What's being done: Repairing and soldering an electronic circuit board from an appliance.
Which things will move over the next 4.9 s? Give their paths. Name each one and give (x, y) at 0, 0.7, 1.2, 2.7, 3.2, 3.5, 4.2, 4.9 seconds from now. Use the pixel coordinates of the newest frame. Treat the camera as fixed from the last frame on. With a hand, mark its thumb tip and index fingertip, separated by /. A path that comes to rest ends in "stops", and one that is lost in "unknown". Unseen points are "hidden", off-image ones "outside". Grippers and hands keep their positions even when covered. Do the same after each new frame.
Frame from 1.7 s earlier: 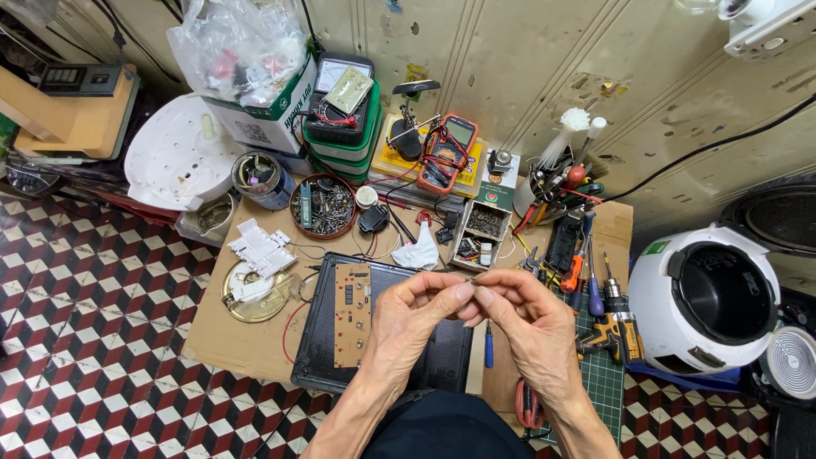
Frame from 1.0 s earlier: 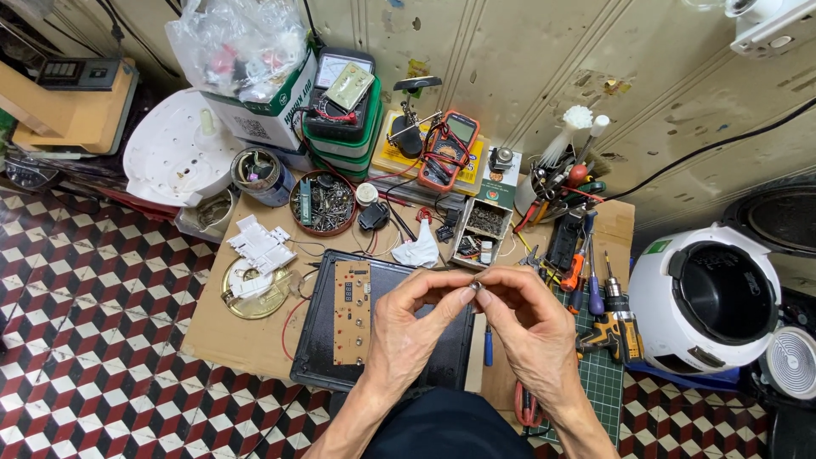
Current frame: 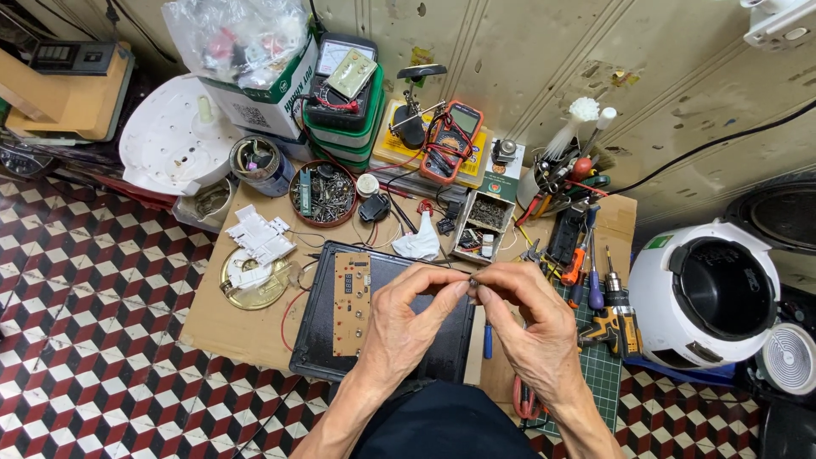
left hand: (459, 290)/(463, 280) (461, 297)/(466, 279) (462, 296)/(464, 280) (476, 306)/(473, 281) (474, 303)/(477, 288) (473, 300)/(478, 289) (475, 300)/(476, 286) (471, 294)/(470, 270)
right hand: (484, 295)/(479, 277) (491, 289)/(477, 275) (502, 279)/(484, 270) (488, 305)/(490, 283) (488, 303)/(495, 282) (486, 304)/(497, 285) (488, 302)/(500, 282) (489, 301)/(496, 274)

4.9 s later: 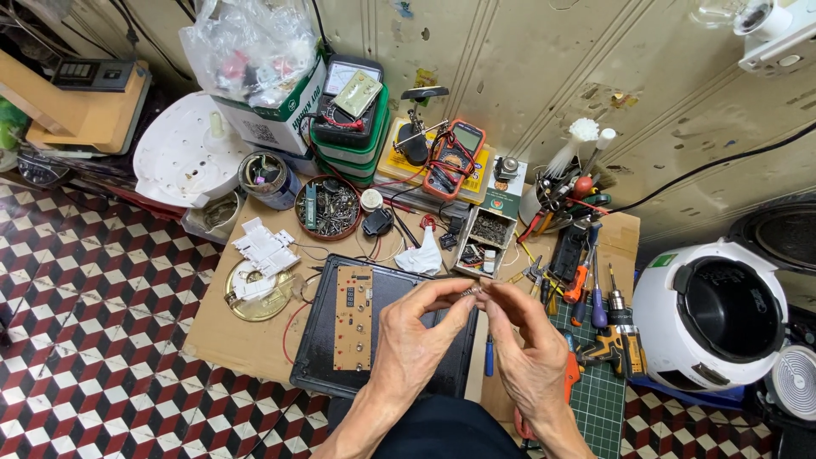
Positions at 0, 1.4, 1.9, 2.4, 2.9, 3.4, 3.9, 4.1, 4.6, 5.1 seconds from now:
right hand: (488, 311)/(495, 285) (483, 303)/(479, 284) (480, 301)/(480, 284) (478, 302)/(477, 286) (475, 300)/(475, 283) (475, 300)/(477, 286) (479, 296)/(474, 287) (480, 296)/(472, 290) (478, 301)/(476, 288) (490, 295)/(487, 273)

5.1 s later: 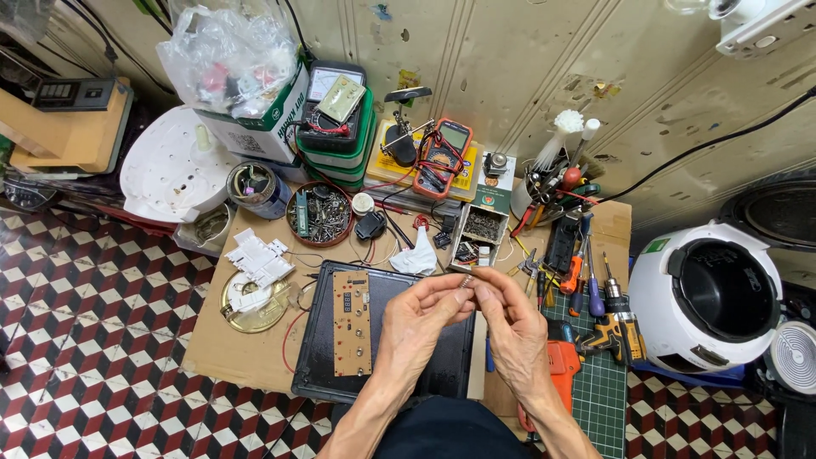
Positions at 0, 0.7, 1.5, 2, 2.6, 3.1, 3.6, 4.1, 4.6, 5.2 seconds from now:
small metal coil spring: (469, 283) (469, 281) (481, 292) (483, 296) stops
left hand: (461, 293)/(466, 279) (451, 287)/(468, 283) (471, 303)/(473, 282) (477, 309)/(478, 283) (477, 312)/(478, 284) (470, 310)/(472, 290) (475, 315)/(469, 290) (467, 308)/(466, 295) stops
right hand: (483, 293)/(478, 271) (495, 276)/(484, 263) (492, 306)/(487, 284) (495, 306)/(489, 287) (496, 303)/(490, 295) (492, 298)/(487, 283) (494, 296)/(489, 285) (508, 287)/(492, 283) (506, 291)/(488, 287) (493, 303)/(483, 292)

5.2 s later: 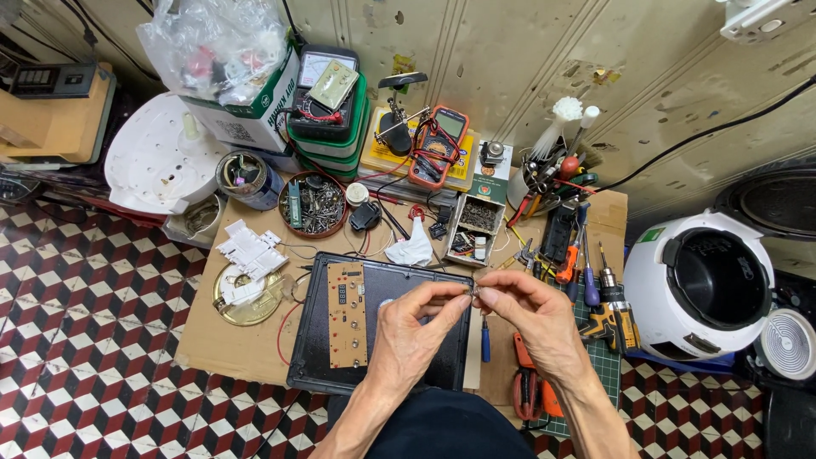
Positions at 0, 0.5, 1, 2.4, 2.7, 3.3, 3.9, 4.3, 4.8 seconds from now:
small metal coil spring: (474, 292) (468, 291) (471, 297) (421, 323) (405, 308) (379, 282) (356, 287) (369, 317) hidden
left hand: (464, 304)/(465, 291) (460, 303)/(464, 289) (461, 309)/(464, 290) (421, 351)/(415, 320) (412, 344)/(405, 300) (238, 240)/(248, 246) (247, 188)/(247, 185) (295, 282)/(299, 262) (334, 355)/(344, 331)
right hand: (489, 296)/(479, 285) (473, 308)/(471, 285) (471, 313)/(472, 294) (431, 328)/(427, 319) (422, 311)/(419, 304) (398, 286)/(397, 282) (381, 297)/(381, 294) (384, 330)/(388, 323) (460, 348)/(463, 343)

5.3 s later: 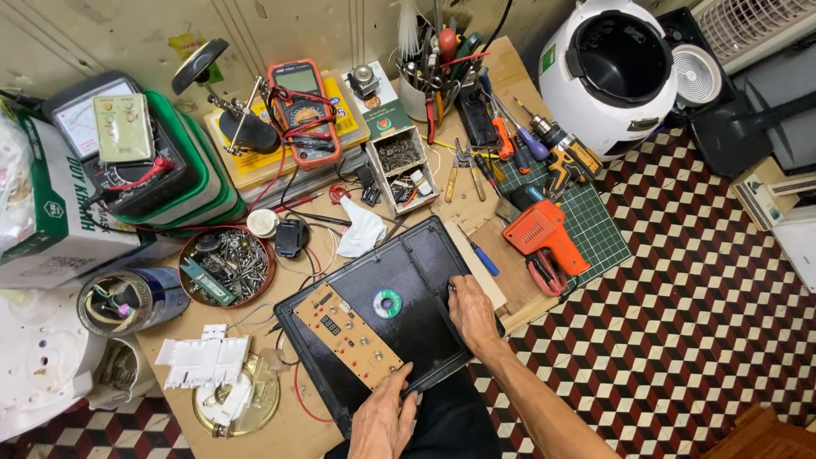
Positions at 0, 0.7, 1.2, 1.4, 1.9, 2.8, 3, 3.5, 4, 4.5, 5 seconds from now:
tan and green circuit board: (351, 338) (351, 338) (351, 338) (351, 338) (351, 338) (351, 338) (351, 338) (335, 346) (313, 331) (350, 287) (368, 292)
left hand: (410, 396)/(405, 360) (372, 399)/(365, 377) (355, 377)/(342, 364) (360, 376)/(349, 362) (390, 356)/(390, 346) (354, 391)/(349, 383) (334, 384)/(324, 379) (333, 376)/(332, 370) (283, 378)/(292, 354) (321, 381)/(314, 342) (330, 354)/(343, 315)
right hand: (452, 293)/(453, 283) (431, 266)/(432, 257) (448, 321)/(444, 324) (453, 310)/(448, 308) (455, 266)/(450, 256) (428, 290)/(419, 289) (396, 338)/(386, 335) (367, 355)/(363, 353) (359, 356)/(351, 357) (390, 304)/(372, 288) (414, 273)/(371, 253)

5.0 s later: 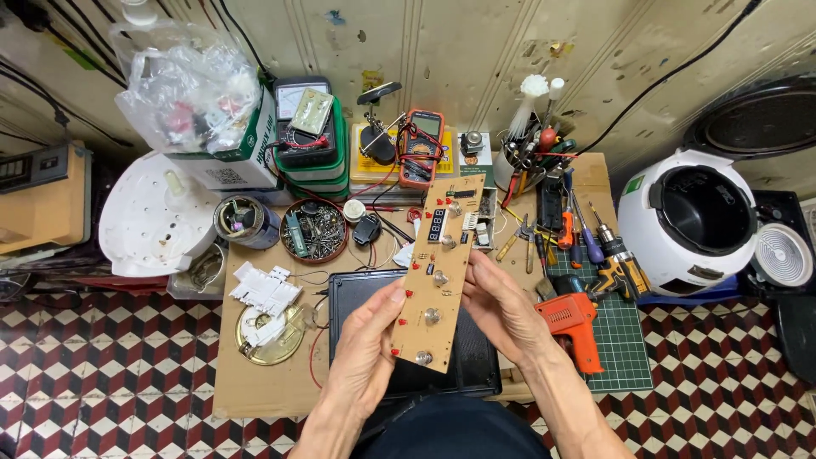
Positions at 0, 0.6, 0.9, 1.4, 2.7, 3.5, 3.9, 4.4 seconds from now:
tan and green circuit board: (437, 272) (456, 267) (448, 261) (460, 269) (413, 262) (414, 279) (431, 299) (423, 291)
orange soldering gun: (569, 320) (569, 320) (569, 320) (569, 320) (569, 320) (563, 322) (556, 318) (624, 322)
left hand: (397, 295)/(412, 280) (423, 300)/(415, 270) (442, 303)/(434, 266) (435, 292)/(446, 268) (399, 276)/(420, 273) (407, 277)/(422, 265) (419, 292)/(448, 274) (417, 283)/(435, 272)
right hand: (478, 266)/(450, 248) (459, 263)/(464, 227) (462, 260)/(473, 225) (496, 257)/(481, 248) (439, 309)/(425, 297) (578, 351)/(592, 340) (557, 349)/(590, 324) (602, 364)/(611, 317)

